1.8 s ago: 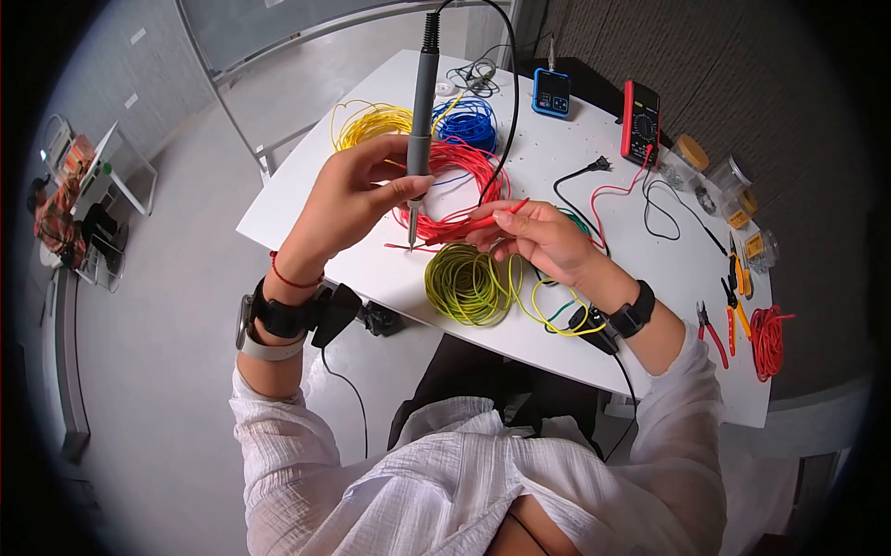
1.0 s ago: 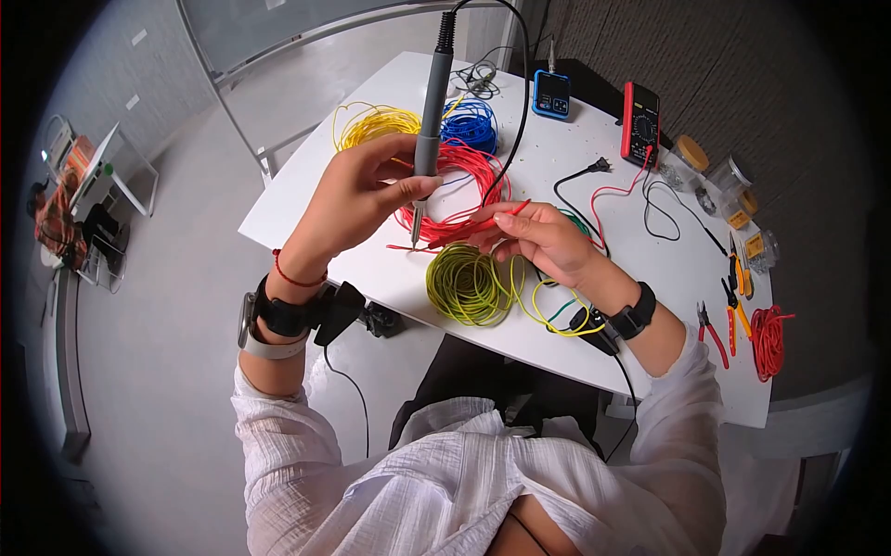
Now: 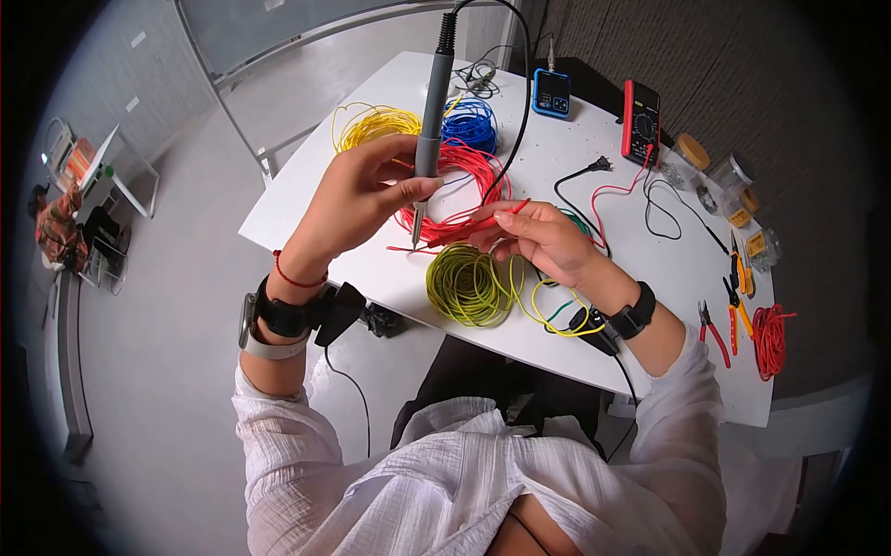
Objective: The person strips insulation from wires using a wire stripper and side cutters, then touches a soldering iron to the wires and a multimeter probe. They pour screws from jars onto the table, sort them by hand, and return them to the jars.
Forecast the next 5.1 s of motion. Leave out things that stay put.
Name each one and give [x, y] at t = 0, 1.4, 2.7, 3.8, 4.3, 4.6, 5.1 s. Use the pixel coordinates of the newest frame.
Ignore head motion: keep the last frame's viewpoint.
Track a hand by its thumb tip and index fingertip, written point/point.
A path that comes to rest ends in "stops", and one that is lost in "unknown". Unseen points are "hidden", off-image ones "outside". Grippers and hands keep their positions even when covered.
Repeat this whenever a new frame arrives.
gray soldering iron: [432, 122] [416, 205] [386, 240] [388, 297] [383, 298] [376, 292] [335, 262]
red multimeter probe: hidden [522, 123] [580, 116] [570, 291] [555, 282] [549, 283] [599, 212]
left hand: [435, 187]/[434, 144] [444, 164]/[446, 148] [386, 201]/[396, 170] [411, 259]/[399, 259] [407, 257]/[393, 258] [398, 253]/[384, 253] [362, 224]/[347, 219]

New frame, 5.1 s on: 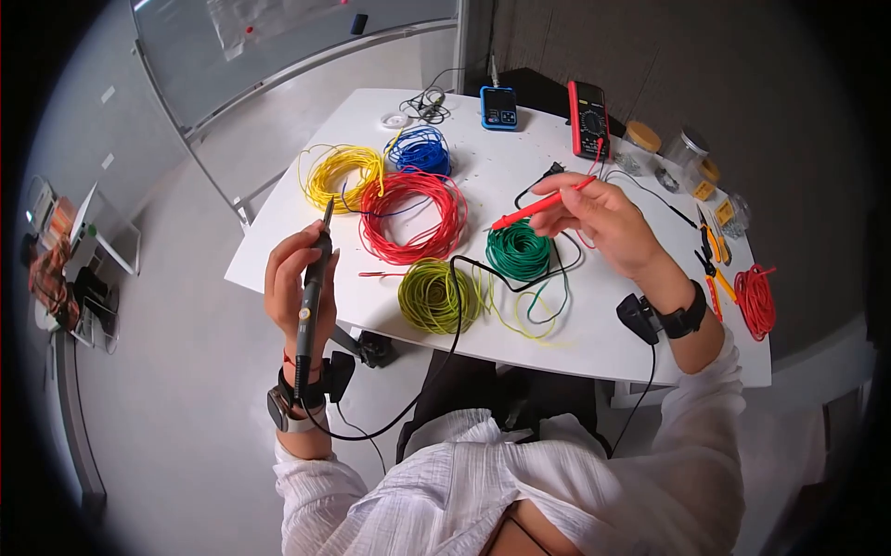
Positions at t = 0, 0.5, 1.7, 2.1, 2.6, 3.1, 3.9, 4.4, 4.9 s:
gray soldering iron: [310, 289] [291, 266] [292, 265] [294, 265] [294, 266] [295, 265] [378, 217] [547, 105] [509, 138]
red multimeter probe: [537, 207] [439, 136] [378, 159] [375, 157] [374, 159] [374, 156] [607, 135] [585, 151] [548, 155]
left hand: [331, 253]/[316, 249] [330, 229]/[312, 222] [331, 234]/[313, 225] [334, 233]/[315, 224] [334, 234]/[315, 225] [336, 233]/[317, 224] [411, 196]/[401, 177] [528, 130]/[513, 125] [498, 154]/[483, 149]
right hand: [567, 181]/[535, 190] [463, 113]/[444, 121] [384, 152]/[374, 156] [380, 151]/[372, 154] [378, 153]/[371, 155] [380, 149]/[372, 153] [624, 104]/[608, 123] [595, 136]/[590, 141] [561, 130]/[549, 137]

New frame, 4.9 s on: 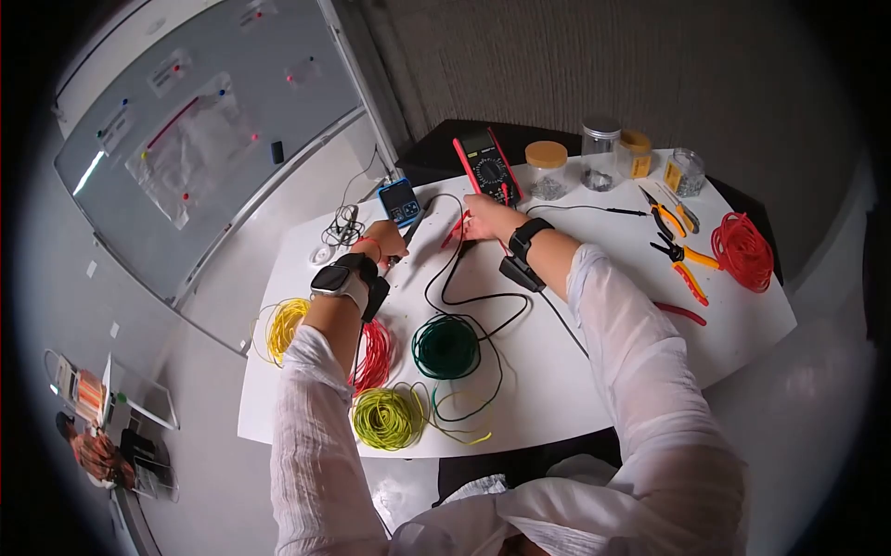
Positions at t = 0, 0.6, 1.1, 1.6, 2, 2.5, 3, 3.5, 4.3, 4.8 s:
left hand: [407, 255]/[394, 255] [412, 219]/[410, 218] [536, 500]/[569, 488] [603, 523]/[621, 500] [602, 507]/[616, 487] [588, 495]/[606, 480] [591, 487]/[600, 460] [586, 483]/[596, 459] [577, 464]/[575, 457] [580, 440]/[579, 444]
right hand: [459, 198]/[453, 209] [493, 131]/[474, 153] [622, 211]/[590, 227] [633, 328]/[615, 336] [610, 338]/[592, 339] [592, 329]/[578, 329] [584, 329]/[572, 325] [579, 329]/[568, 324] [554, 329]/[544, 330] [528, 334]/[524, 334]

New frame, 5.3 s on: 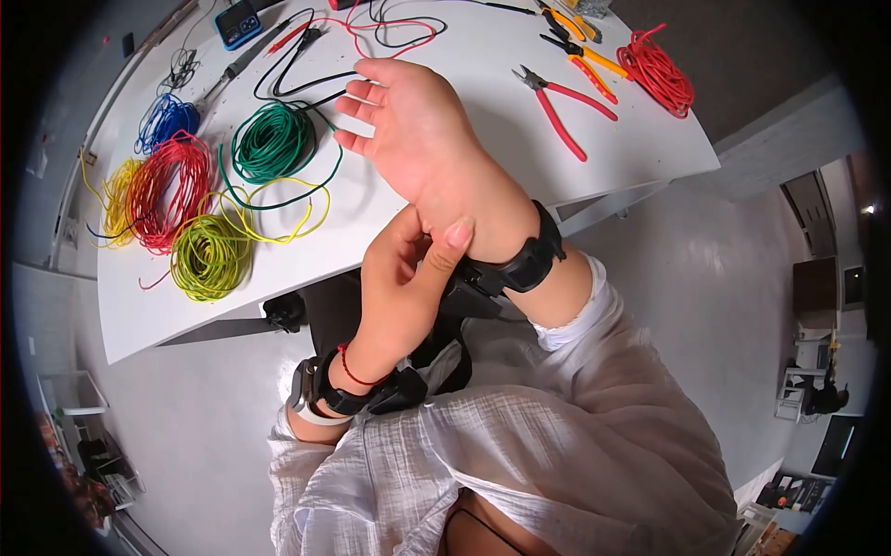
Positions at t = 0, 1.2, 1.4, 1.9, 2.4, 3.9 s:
left hand: [469, 228]/[464, 224] [527, 336]/[555, 274] [525, 328]/[546, 272] [499, 262]/[458, 263] [481, 250]/[454, 259] unknown
right hand: [363, 64]/[360, 71] [683, 14]/[703, 34] [670, 16]/[678, 8] [416, 29]/[383, 40] [403, 63]/[387, 66] [401, 69]/[388, 73]

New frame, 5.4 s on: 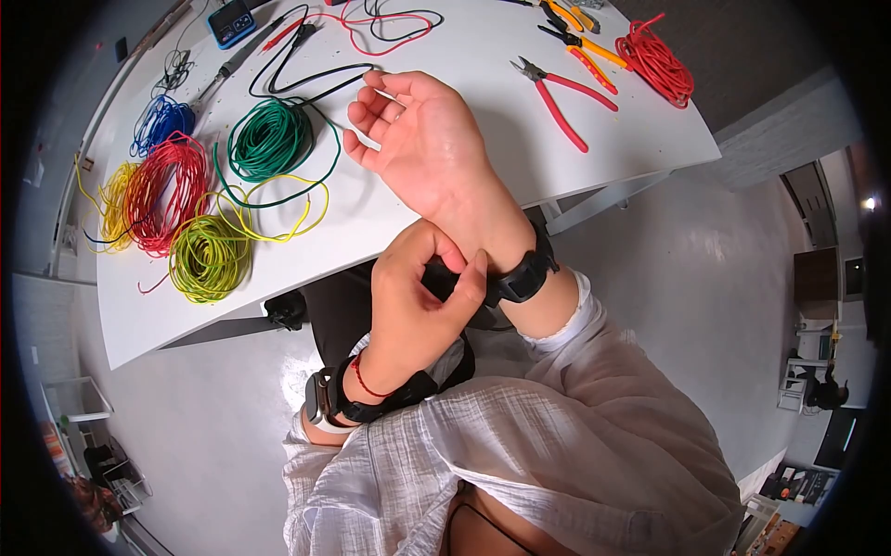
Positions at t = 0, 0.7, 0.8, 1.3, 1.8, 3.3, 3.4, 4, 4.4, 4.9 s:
left hand: [479, 266]/[449, 271] [483, 263]/[447, 274] [482, 265]/[447, 274] [480, 273]/[451, 279] [480, 279]/[453, 288] [474, 256]/[438, 287] [471, 255]/[436, 288] [450, 227]/[440, 267] [478, 249]/[454, 220] [474, 240]/[466, 244]

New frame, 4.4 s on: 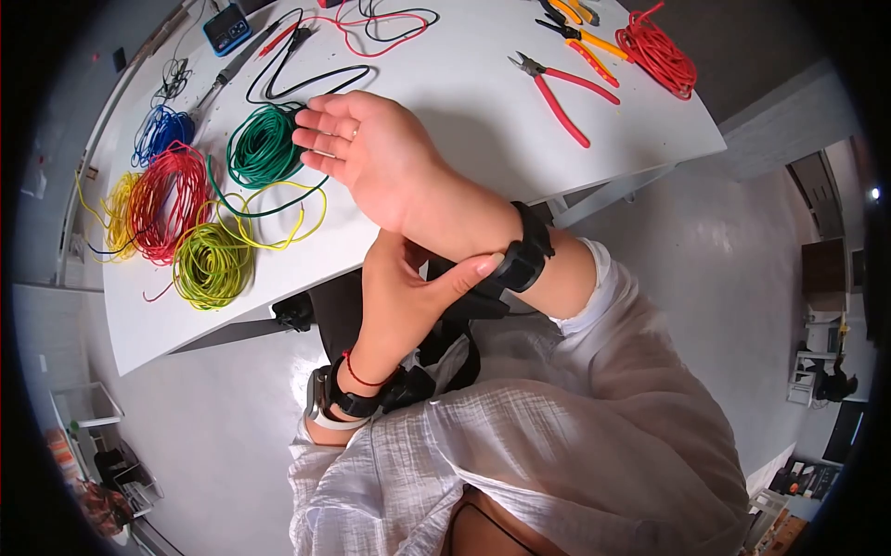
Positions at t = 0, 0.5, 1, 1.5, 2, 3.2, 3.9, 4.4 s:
left hand: [476, 251]/[452, 221] [470, 243]/[465, 246] [450, 218]/[441, 271] [444, 217]/[438, 275] [478, 245]/[476, 234] [508, 264]/[482, 245] [484, 254]/[472, 249] [506, 279]/[478, 247]
right hand: [334, 97]/[315, 107] [322, 113]/[309, 124] [346, 104]/[343, 114] [345, 106]/[343, 116] [351, 96]/[349, 105] [353, 102]/[348, 106] [355, 109]/[346, 115] [357, 111]/[344, 114]

